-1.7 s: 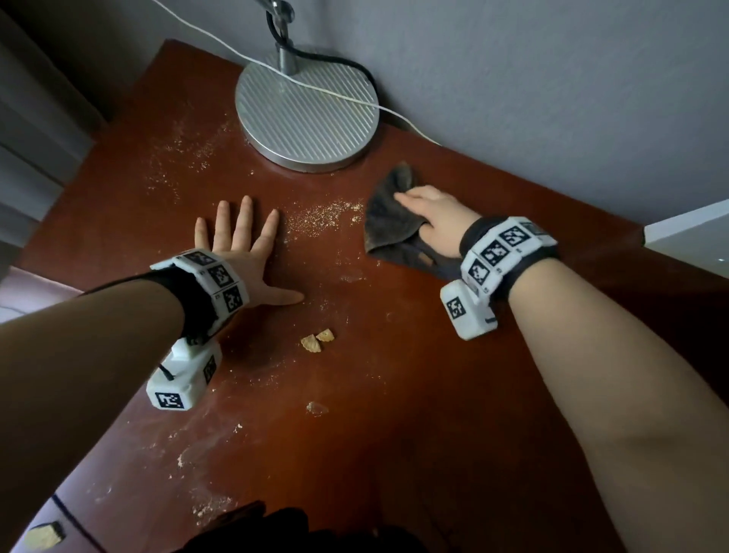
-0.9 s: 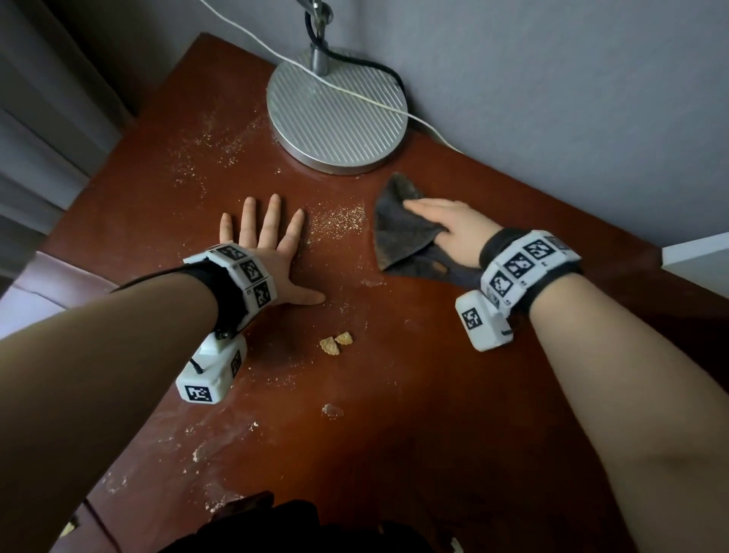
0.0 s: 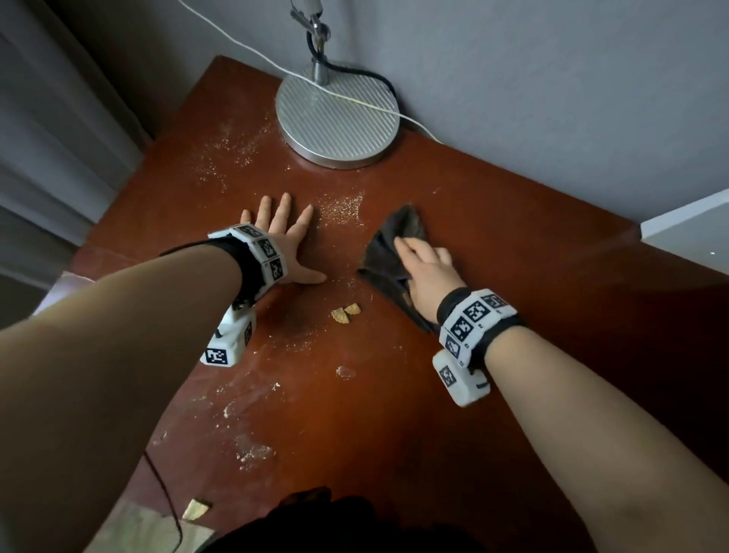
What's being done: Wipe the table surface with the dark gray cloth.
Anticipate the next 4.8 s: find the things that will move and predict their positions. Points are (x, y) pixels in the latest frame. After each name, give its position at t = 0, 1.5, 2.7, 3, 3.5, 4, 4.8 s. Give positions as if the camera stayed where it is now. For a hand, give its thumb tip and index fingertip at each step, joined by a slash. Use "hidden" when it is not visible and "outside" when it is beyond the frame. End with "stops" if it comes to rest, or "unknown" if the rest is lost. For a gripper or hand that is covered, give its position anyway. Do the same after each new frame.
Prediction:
dark gray cloth: (393, 260) (414, 203) (298, 230) (315, 253) (313, 256) (276, 233) (281, 205)
left hand: (329, 280)/(310, 205) (289, 323)/(237, 244) (289, 322)/(237, 243) (288, 324)/(240, 246) (208, 325)/(173, 268) (181, 354)/(150, 295) (182, 356)/(148, 295)
right hand: (418, 275)/(397, 234) (439, 215)/(426, 179) (338, 231)/(291, 211) (364, 260)/(312, 233) (348, 273)/(312, 236) (305, 246)/(276, 210) (317, 209)/(273, 184)

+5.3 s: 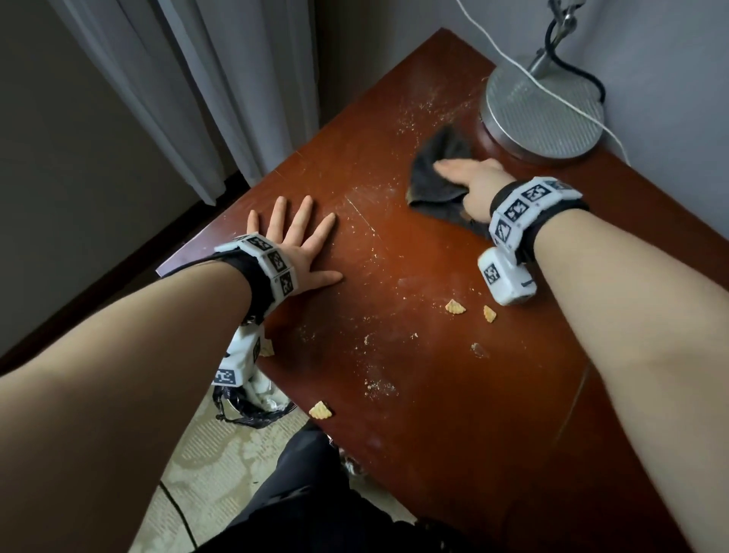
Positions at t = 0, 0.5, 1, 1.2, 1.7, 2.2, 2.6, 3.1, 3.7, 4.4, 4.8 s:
dark gray cloth: (442, 177) (529, 269) (534, 275) (438, 248) (573, 361) (527, 419) (462, 432) (419, 435) (346, 352) (379, 323) (327, 329)
small cracker piece: (489, 314) (489, 314) (489, 314) (489, 314) (489, 314) (489, 314) (489, 314) (489, 314) (489, 314) (349, 315) (288, 340)
pale triangular cracker piece: (320, 410) (320, 410) (320, 410) (320, 410) (320, 410) (320, 410) (320, 410) (320, 410) (204, 358) outside outside
left hand: (343, 276)/(332, 214) (344, 276)/(333, 216) (342, 277)/(333, 218) (342, 277)/(332, 217) (343, 276)/(333, 216) (345, 276)/(335, 215) (302, 287)/(319, 238) (257, 303)/(281, 253) (256, 309)/(283, 255) stops
right hand: (468, 194)/(437, 167) (541, 297)/(536, 251) (539, 292)/(549, 255) (467, 284)/(442, 238) (557, 388)/(589, 355) (517, 446)/(553, 409) (459, 466)/(496, 424) (392, 446)/(452, 436) (327, 368)/(383, 357) (374, 368)/(391, 306) (321, 383)/(333, 317)

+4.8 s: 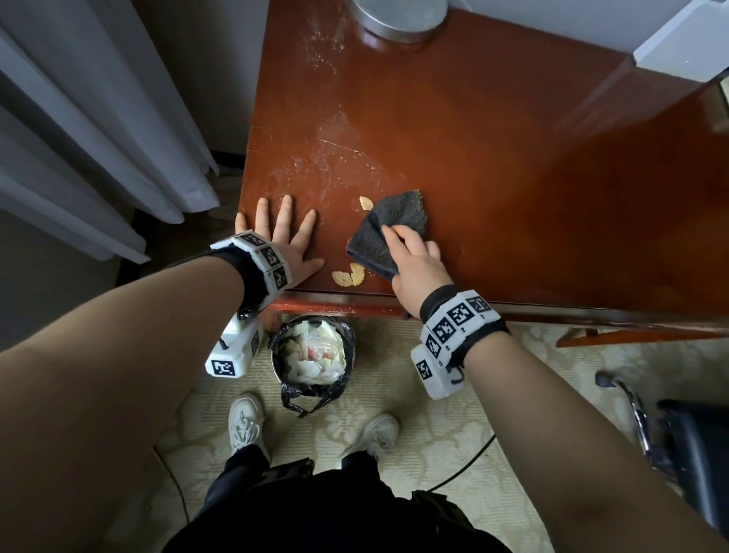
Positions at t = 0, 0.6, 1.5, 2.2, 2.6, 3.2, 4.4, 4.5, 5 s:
dark gray cloth: (387, 231) (404, 222) (362, 250) (435, 202) (346, 265) (337, 281) (352, 249) (362, 248) (309, 303)
small cracker piece: (357, 269) (346, 288) (345, 289) hidden hidden hidden hidden hidden hidden
broad cracker piece: (342, 278) (342, 278) (325, 282) hidden hidden hidden hidden hidden hidden
left hand: (324, 258)/(311, 210) (323, 257)/(311, 210) (314, 258)/(312, 210) (314, 258)/(313, 211) (312, 258)/(314, 212) (293, 247)/(287, 206) stops
right hand: (411, 268)/(384, 222) (416, 250)/(421, 201) (392, 279)/(362, 240) (444, 227)/(451, 183) (379, 287)/(342, 257) (384, 300)/(340, 262) (359, 276)/(353, 239) (375, 255)/(377, 224) (324, 316)/(307, 293)

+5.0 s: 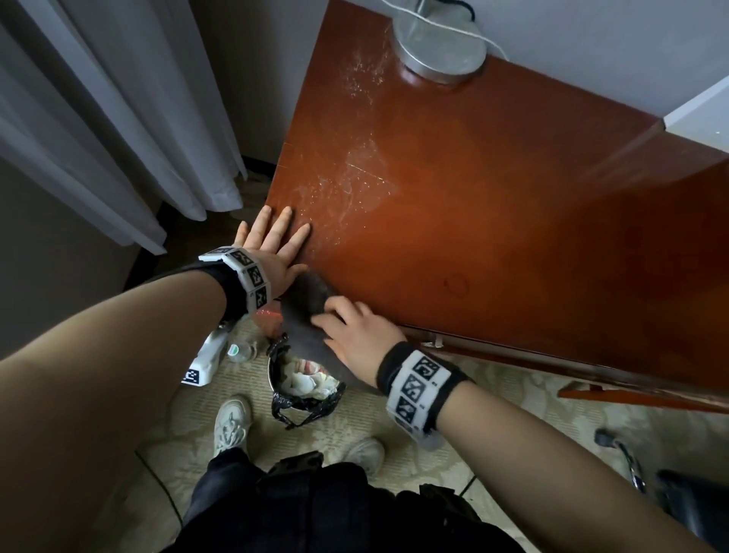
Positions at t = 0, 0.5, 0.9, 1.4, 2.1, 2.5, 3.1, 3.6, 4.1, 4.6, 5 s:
dark gray cloth: (313, 319) (336, 269) (342, 268) (354, 252) (302, 253) (307, 239) (351, 220) (293, 163) (401, 209) (304, 138) (404, 182)
left hand: (307, 264)/(307, 222) (295, 263)/(302, 221) (334, 301)/(341, 234) (361, 275)/(351, 238) (334, 293)/(322, 246) (348, 268)/(349, 227) (359, 253)/(372, 215) (308, 191)/(304, 161) (424, 238)/(435, 207) (331, 163)/(319, 132) (424, 212)/(434, 179)
right hand: (327, 334)/(314, 309) (342, 283)/(345, 253) (375, 253)/(377, 244) (404, 248)/(400, 245) (394, 256)/(401, 249) (394, 255)/(401, 247) (402, 247)/(405, 243) (448, 190)/(449, 184) (448, 183)/(450, 178) (446, 180)/(449, 176) (449, 146)/(449, 126)

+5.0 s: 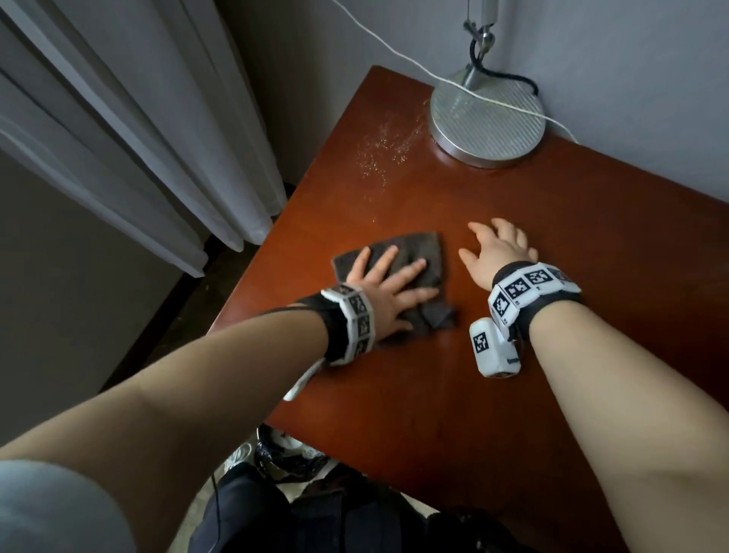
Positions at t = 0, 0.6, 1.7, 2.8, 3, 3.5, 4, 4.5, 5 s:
dark gray cloth: (396, 283) (308, 174) (422, 182) (412, 134) (410, 121) (389, 80) (405, 134) (413, 93) (368, 85)
left hand: (412, 323)/(434, 284) (305, 198)/(308, 159) (410, 204)/(433, 177) (402, 152)/(424, 129) (396, 135)/(420, 114) (385, 101)/(395, 74) (394, 153)/(418, 126) (398, 112)/(423, 89) (358, 101)/(368, 73)
right hand: (462, 248)/(471, 221) (453, 245)/(468, 212) (455, 209)/(485, 190) (451, 207)/(485, 188) stops

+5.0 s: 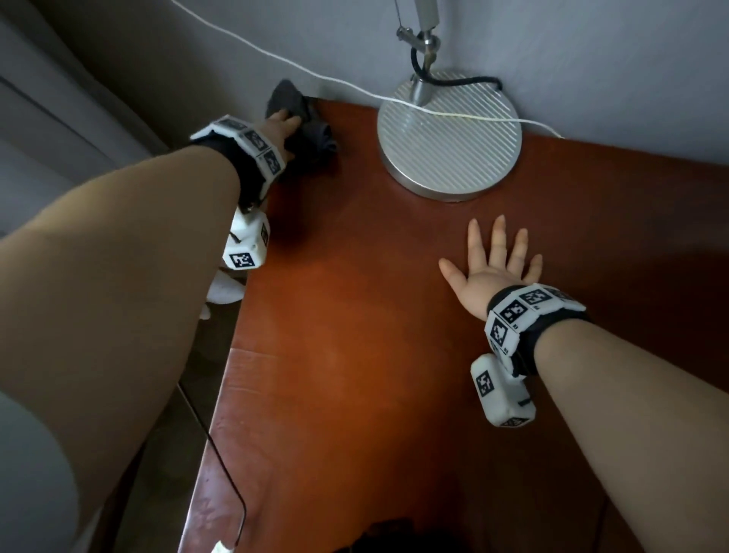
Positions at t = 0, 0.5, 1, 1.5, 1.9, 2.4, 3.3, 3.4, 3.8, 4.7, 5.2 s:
dark gray cloth: (298, 128) (377, 198) (296, 208) (277, 272) (361, 438) (288, 514) outside outside (478, 511) (710, 374) (524, 296)
left hand: (292, 152)/(294, 110) (372, 222)/(389, 177) (276, 229)/(281, 184) (271, 305)/(282, 255) (328, 456)/(389, 408) outside/(313, 486) outside/(163, 540) outside/(199, 538) outside/(332, 496) (498, 466)/(460, 384) (494, 462)/(456, 375)
right hand: (439, 259)/(471, 222) (441, 261)/(472, 223) (440, 262)/(470, 224) (442, 266)/(473, 227) (442, 274)/(472, 232) (479, 331)/(500, 280) outside outside (474, 550)/(459, 495) (669, 394)/(687, 352) (499, 339)/(487, 290)

